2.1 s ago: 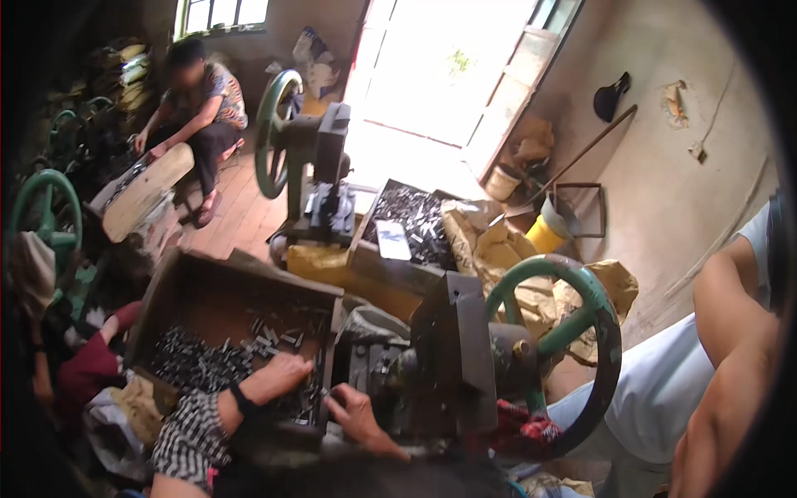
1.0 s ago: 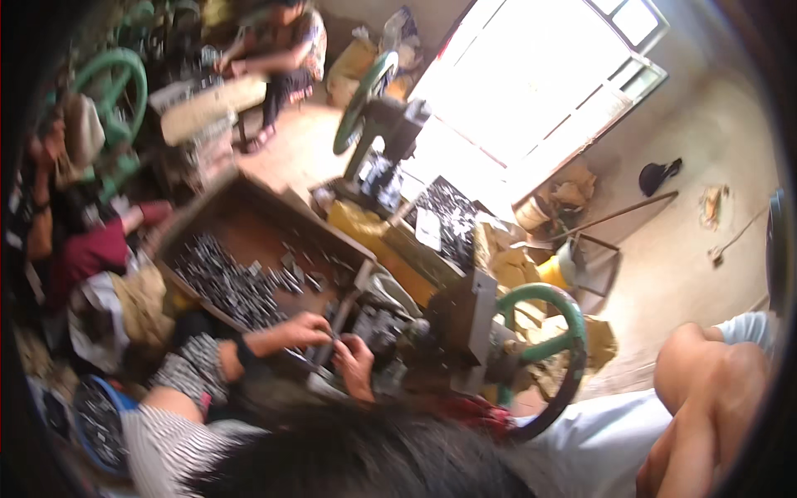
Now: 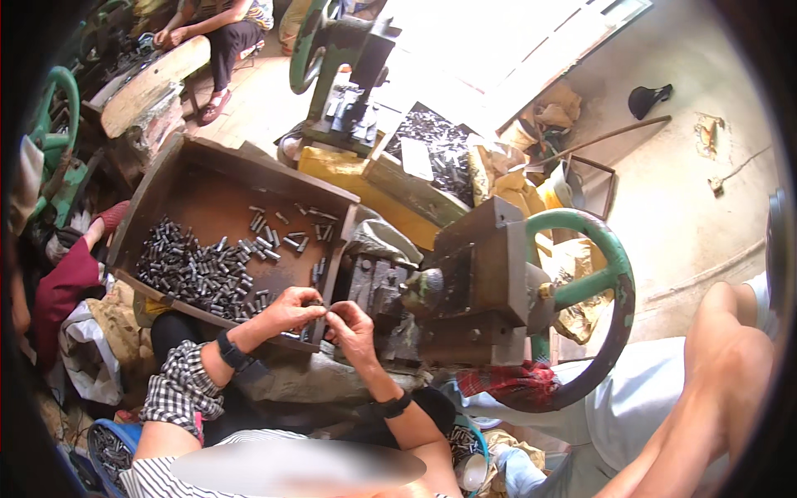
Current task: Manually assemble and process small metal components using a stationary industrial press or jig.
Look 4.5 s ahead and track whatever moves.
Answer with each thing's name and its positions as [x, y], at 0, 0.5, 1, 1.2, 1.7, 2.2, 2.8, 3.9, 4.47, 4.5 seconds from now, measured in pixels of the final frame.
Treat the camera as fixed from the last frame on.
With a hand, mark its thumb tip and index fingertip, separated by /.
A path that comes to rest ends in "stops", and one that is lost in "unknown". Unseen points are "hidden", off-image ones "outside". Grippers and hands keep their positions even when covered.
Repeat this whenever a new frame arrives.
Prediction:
small metal sleeve with pin: [326, 310] [326, 302] [332, 303] [327, 308] [341, 299] [337, 304] [335, 302] [340, 305] [350, 308] [349, 309]
left hand: [325, 311]/[322, 312] [322, 301]/[320, 303] [328, 303]/[327, 305] [326, 307]/[325, 308] [323, 299]/[325, 299] [319, 290]/[324, 292] [322, 291]/[326, 292] [328, 298]/[330, 300] [326, 323]/[344, 306] [325, 323]/[344, 306]
right hand: [330, 315]/[330, 312] [329, 306]/[330, 307] [335, 307]/[335, 308] [331, 311]/[331, 310] [346, 304]/[345, 302] [348, 306]/[346, 303] [348, 305]/[346, 304] [351, 308]/[353, 306] [343, 312]/[347, 305] [343, 312]/[346, 305]

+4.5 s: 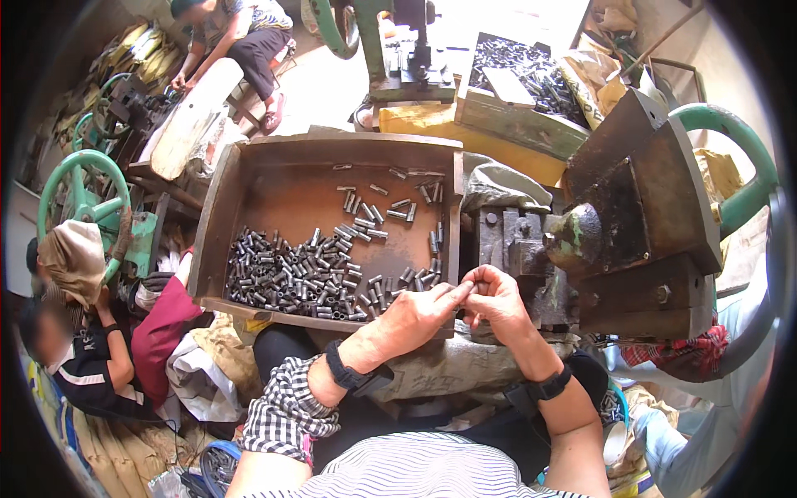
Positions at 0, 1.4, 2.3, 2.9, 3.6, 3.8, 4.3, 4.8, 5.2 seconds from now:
small metal sleeve with pin: hidden hidden [440, 300] [450, 293] [451, 288] [449, 285] [458, 279] [457, 290] [445, 289]
handful of metal sleeves: hidden hidden hidden [423, 269] [425, 270] [424, 268] [430, 274] [438, 278] [430, 276]
left hand: [445, 310]/[465, 285] [402, 271]/[395, 259] [405, 275]/[400, 267] [428, 281]/[432, 273] [431, 280]/[432, 270] [429, 277]/[430, 270] [442, 277]/[438, 276] [450, 293]/[447, 286] [439, 288]/[442, 285]
right hand: [465, 293]/[467, 283] [423, 296]/[426, 289] [443, 313]/[445, 299] [463, 289]/[464, 287] [468, 283]/[468, 284] [467, 284]/[467, 283] [476, 277]/[476, 277] [470, 288]/[471, 286] [456, 288]/[458, 287]

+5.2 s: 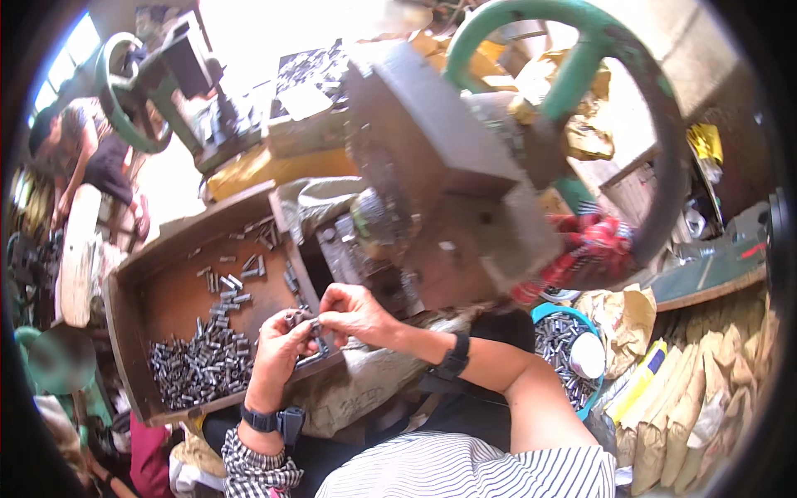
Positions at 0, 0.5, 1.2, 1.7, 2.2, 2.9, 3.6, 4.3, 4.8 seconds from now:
red plaid cloth: [579, 253] [579, 253] [585, 244] [626, 190] [620, 220] [629, 194] [612, 234] [625, 193] [615, 229]
small metal sleeve with pin: [313, 322] [312, 322] [338, 256] [354, 265] [356, 265] hidden hidden hidden hidden
handful of metal sleeves: [294, 317] [290, 320] [316, 261] [333, 266] [340, 263] [348, 266] [342, 268] [357, 263] [352, 268]
left hand: [307, 324]/[310, 319] [297, 327]/[298, 321] [333, 260]/[330, 262] [343, 269]/[342, 271] [355, 264]/[354, 262] [348, 274]/[353, 258] [352, 271]/[349, 266] [351, 265]/[355, 259] [349, 269]/[347, 264]
right hand: [321, 317]/[324, 315] [528, 354]/[537, 326] [630, 223]/[631, 207] [695, 231]/[695, 206] [646, 218]/[661, 188] [676, 236]/[667, 216] [645, 224]/[638, 202] [690, 178]/[675, 150] [637, 245]/[647, 212]

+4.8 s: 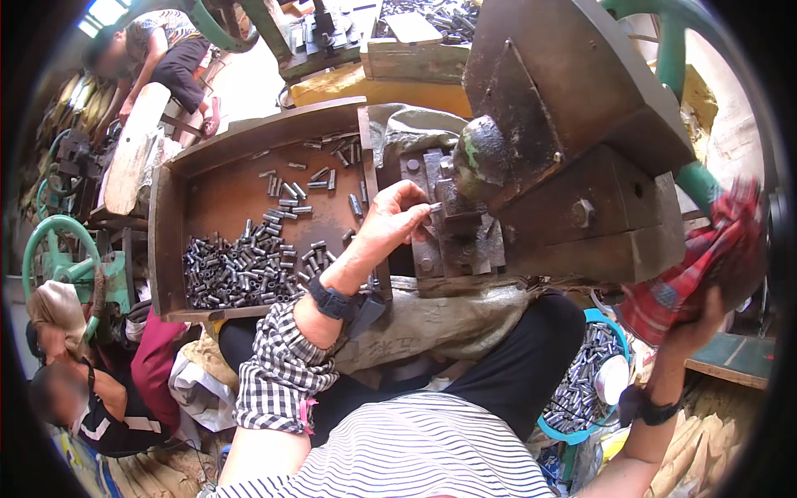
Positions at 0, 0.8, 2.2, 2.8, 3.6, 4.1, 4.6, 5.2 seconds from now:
red plaid cloth: [695, 268] [688, 287] stops
left hand: [429, 208]/[427, 203] [352, 240]/[353, 225] [382, 253]/[383, 251] [360, 242]/[360, 234] [362, 239]/[373, 234] [363, 236]/[371, 236] [375, 252]/[377, 245] [311, 225]/[317, 214]
right hand: [707, 294]/[725, 266] [386, 220]/[382, 212] [390, 238]/[389, 229] [395, 238]/[395, 231] [399, 235]/[399, 232] [399, 237]/[398, 237] [398, 245]/[396, 243] [353, 210]/[357, 200]

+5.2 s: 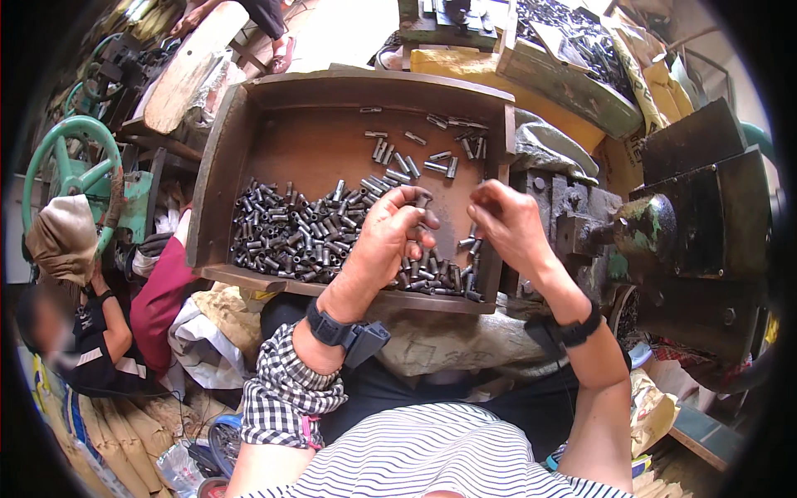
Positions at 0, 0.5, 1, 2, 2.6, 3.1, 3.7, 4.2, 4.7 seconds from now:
small metal sleeve with pin: hidden hidden [474, 239] [481, 258] [499, 248] [489, 250] [485, 249] [487, 250] [499, 246]
hollow metal sleeve: [422, 202] [435, 216] [445, 228] [461, 242] [458, 239] [458, 232] [453, 231] [462, 234] [467, 238]
left hand: [427, 213]/[432, 202] [423, 238]/[422, 228] [440, 236]/[434, 226] [476, 250]/[469, 242] [469, 244]/[465, 240] [472, 244]/[477, 241] [469, 243]/[471, 238] [478, 246]/[480, 238] [486, 253]/[487, 241]
right hand: [472, 211]/[477, 201] [466, 180]/[463, 173] [477, 251]/[475, 233] [494, 257]/[499, 253] [513, 249]/[512, 242] [508, 251]/[509, 243] [489, 258]/[484, 239] [506, 240]/[506, 242] [519, 238]/[515, 241]

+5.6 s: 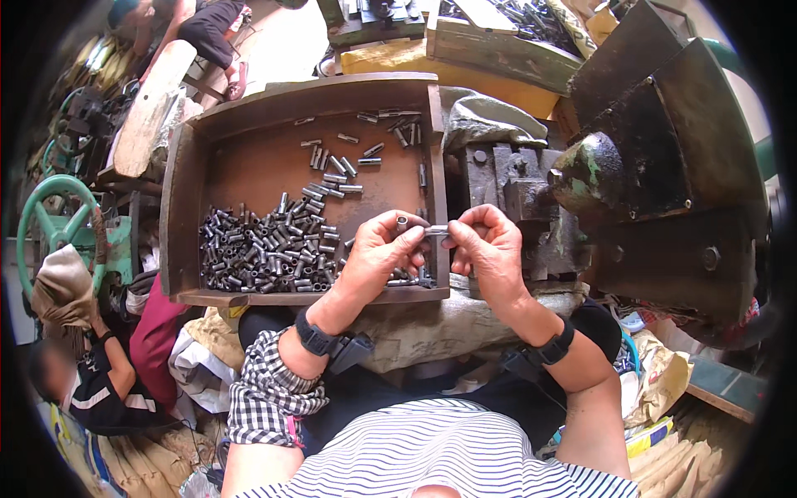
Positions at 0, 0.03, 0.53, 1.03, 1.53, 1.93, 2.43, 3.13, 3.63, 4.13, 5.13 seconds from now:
hollow metal sleeve: [402, 223] [401, 223] [398, 226] [403, 233] [401, 224] [393, 221] [398, 226] [398, 225] [415, 237] [369, 200] hidden
left hand: [415, 230]/[422, 224] [416, 230]/[422, 225] [418, 233]/[420, 226] [424, 240]/[425, 232] [416, 234]/[425, 228] [410, 229]/[414, 223] [414, 233]/[420, 225] [411, 225]/[417, 231] [429, 246]/[433, 243] [369, 204]/[378, 197] [398, 238]/[398, 228]
right hand: [458, 223]/[461, 225] [460, 222]/[463, 224] [456, 223]/[455, 231] [455, 225]/[455, 233] [451, 231]/[455, 234] [458, 227]/[462, 230] [457, 226]/[458, 230] [445, 238]/[452, 237] [447, 236]/[451, 241] [431, 231]/[435, 221] [427, 249]/[429, 240]

